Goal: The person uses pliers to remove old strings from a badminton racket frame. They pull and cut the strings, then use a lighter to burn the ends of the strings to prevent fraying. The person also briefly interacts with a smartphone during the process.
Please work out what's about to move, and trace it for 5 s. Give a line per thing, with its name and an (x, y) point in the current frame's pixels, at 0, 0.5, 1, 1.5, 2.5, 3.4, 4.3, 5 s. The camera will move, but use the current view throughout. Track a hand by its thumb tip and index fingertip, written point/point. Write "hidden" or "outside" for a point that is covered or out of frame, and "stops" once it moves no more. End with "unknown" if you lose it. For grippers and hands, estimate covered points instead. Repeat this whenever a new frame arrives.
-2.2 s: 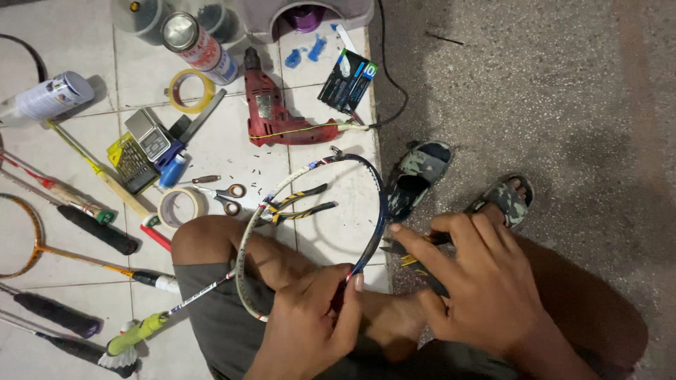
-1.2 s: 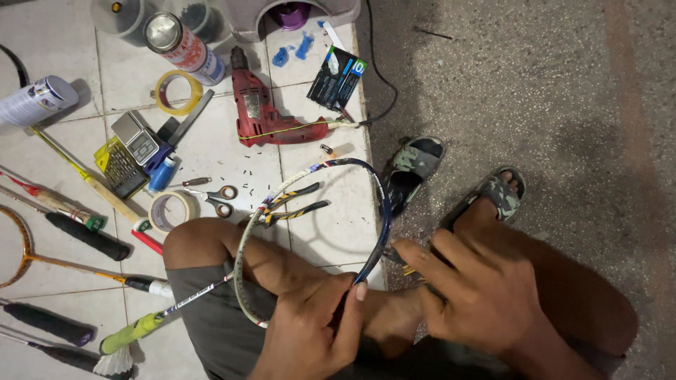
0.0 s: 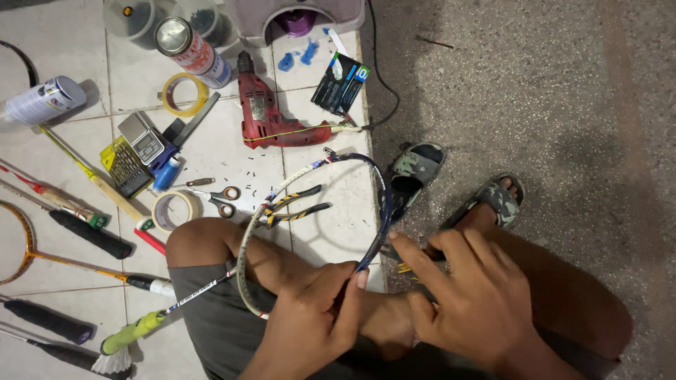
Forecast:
left hand: (362, 279)/(358, 286) (361, 282)/(352, 303) (359, 276)/(354, 289) (373, 277)/(369, 280) (368, 279)/(359, 298) (388, 274)/(373, 273) (387, 269)/(355, 288) (379, 275)/(351, 291)
right hand: (425, 283)/(392, 236) (418, 283)/(401, 249) (420, 288)/(397, 237) (417, 304)/(401, 240) (429, 294)/(396, 262) (413, 309)/(402, 236) (409, 282)/(408, 283) (430, 294)/(430, 233)

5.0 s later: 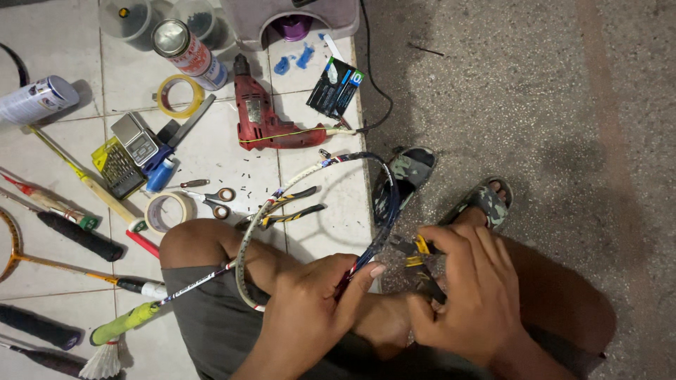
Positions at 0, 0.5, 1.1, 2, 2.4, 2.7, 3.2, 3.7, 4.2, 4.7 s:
white and blue badminton racket with lime grip: (239, 262) (246, 262) (240, 264) (240, 262) (242, 259) (240, 263) (240, 275) (244, 277) (251, 276) (250, 272)
yellow and black cutting pliers: (419, 256) (422, 261) (416, 261) (412, 273) (414, 275) (416, 261) (428, 269) (427, 277) (427, 288) (435, 273)
left hand: (375, 272)/(347, 288) (380, 279)/(354, 298) (374, 279)/(349, 295) (379, 279)/(365, 287) (380, 281)/(359, 294) (372, 276)/(347, 289) (368, 293)/(338, 292) (374, 301)/(347, 298) (378, 315)/(365, 296) (382, 299)/(352, 301)
right hand: (424, 290)/(424, 231) (437, 272)/(416, 233) (422, 282)/(414, 284) (418, 276)/(410, 234) (409, 289)/(403, 295) (430, 290)/(400, 244) (438, 276)/(408, 242) (434, 273)/(402, 248) (434, 291)/(401, 265) (446, 283)/(416, 242)

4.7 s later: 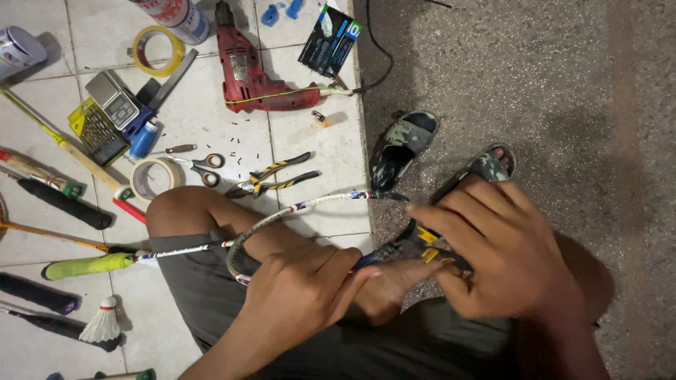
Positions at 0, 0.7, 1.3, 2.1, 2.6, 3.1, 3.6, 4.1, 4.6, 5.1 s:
white and blue badminton racket with lime grip: (233, 245) (216, 231) (220, 231) (211, 224) (215, 220) (225, 220) (231, 223) (192, 248) (186, 110) (127, 107)
yellow and black cutting pliers: (432, 246) (403, 241) (405, 236) (390, 236) (387, 233) (393, 226) (393, 240) (449, 205) (408, 196) (308, 203)
left hand: (375, 272)/(344, 274) (364, 250)/(350, 235) (377, 238)/(336, 262) (361, 234)/(347, 231) (368, 224)/(356, 228) (383, 218)/(375, 230) (384, 224)/(359, 250) (350, 258)/(324, 252) (298, 216)/(304, 183) (241, 242)/(251, 211)
right hand: (443, 256)/(412, 213) (411, 258)/(399, 211) (409, 255)/(396, 252) (371, 262)/(380, 220) (383, 256)/(382, 215) (388, 247)/(393, 215) (388, 274)/(386, 258) (419, 209)/(415, 195) (384, 208)/(381, 194) (283, 220)/(291, 212)

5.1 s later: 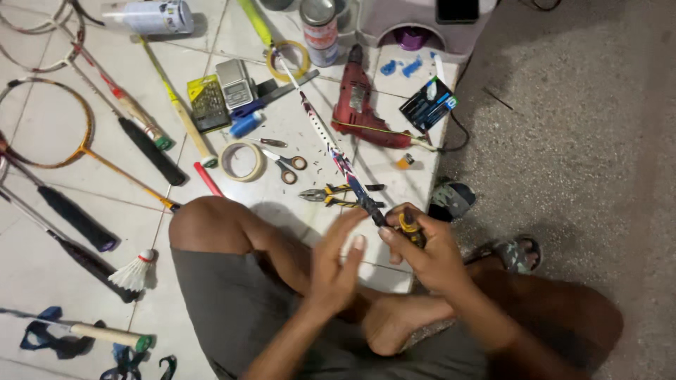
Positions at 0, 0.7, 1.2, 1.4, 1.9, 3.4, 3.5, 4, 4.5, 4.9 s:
white and blue badminton racket with lime grip: (303, 100) (258, 85) (248, 57) (233, 66) (238, 77) (241, 83) (248, 82) (259, 77) (279, 66) (280, 65)
yellow and black cutting pliers: (411, 227) (385, 172) (384, 178) (344, 184) (332, 201) (368, 186) (369, 187) (364, 197) (411, 170) (402, 164)
left hand: (360, 238)/(368, 216) (338, 224)/(345, 210) (315, 183)/(337, 172) (294, 194)/(315, 180) (307, 191)/(320, 194) (332, 196)/(331, 171) (336, 199)/(336, 187) (331, 207)/(321, 216) (280, 171)/(276, 156) (303, 169)/(311, 152)
right hand: (385, 233)/(390, 229) (364, 191)/(376, 149) (385, 209)/(372, 149) (354, 213)/(334, 156) (340, 220)/(321, 170) (369, 205)/(362, 165) (370, 208)/(367, 164) (367, 221)/(360, 170) (404, 188)/(408, 146) (394, 190)/(408, 132)

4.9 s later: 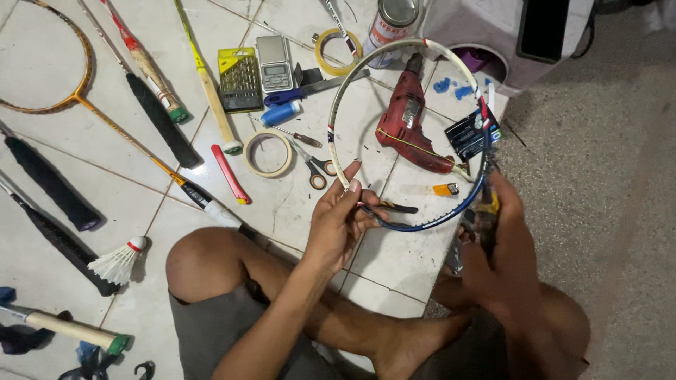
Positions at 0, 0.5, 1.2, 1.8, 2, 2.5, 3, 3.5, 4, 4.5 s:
white and blue badminton racket with lime grip: (361, 63) (349, 67) (338, 75) (343, 80) (344, 80) (345, 79) (347, 82) (349, 81) stops
yellow and black cutting pliers: (485, 209) (429, 235) (426, 250) (435, 247) (435, 244) (450, 236) (446, 244) (441, 240) (451, 236) (452, 237)
left hand: (356, 185)/(360, 164) (373, 210)/(354, 171) (391, 241)/(403, 219) (407, 240)/(419, 228) (412, 241)/(422, 217) (404, 253)/(395, 243) (413, 261)/(386, 256) (409, 263)/(384, 261) (412, 263)/(384, 260) (418, 262)/(387, 258)
right hand: (472, 236)/(498, 175) (401, 238)/(415, 224) (429, 270)/(431, 217) (436, 260)/(432, 209) (439, 260)/(437, 208) (462, 257)/(455, 204) (441, 267)/(435, 224) (440, 273)/(423, 232) (456, 273)/(445, 216) (453, 265)/(445, 232)

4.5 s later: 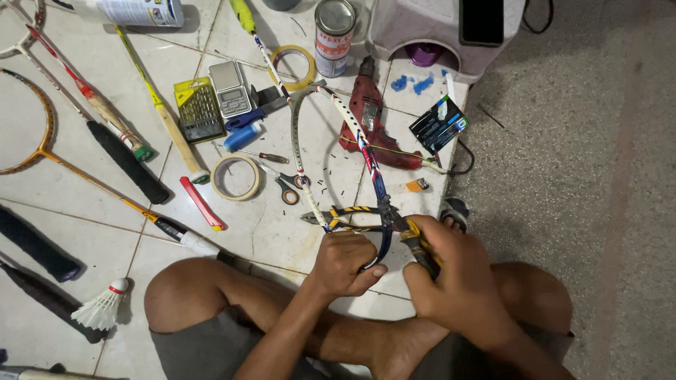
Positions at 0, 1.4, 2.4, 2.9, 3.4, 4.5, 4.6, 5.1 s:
right hand: (417, 266)/(405, 234) (417, 251)/(418, 241) (422, 248)/(390, 242) (422, 265)/(419, 215) (421, 263)/(418, 211) (411, 271)/(397, 261) (406, 267)/(390, 250) (417, 283)/(417, 238)

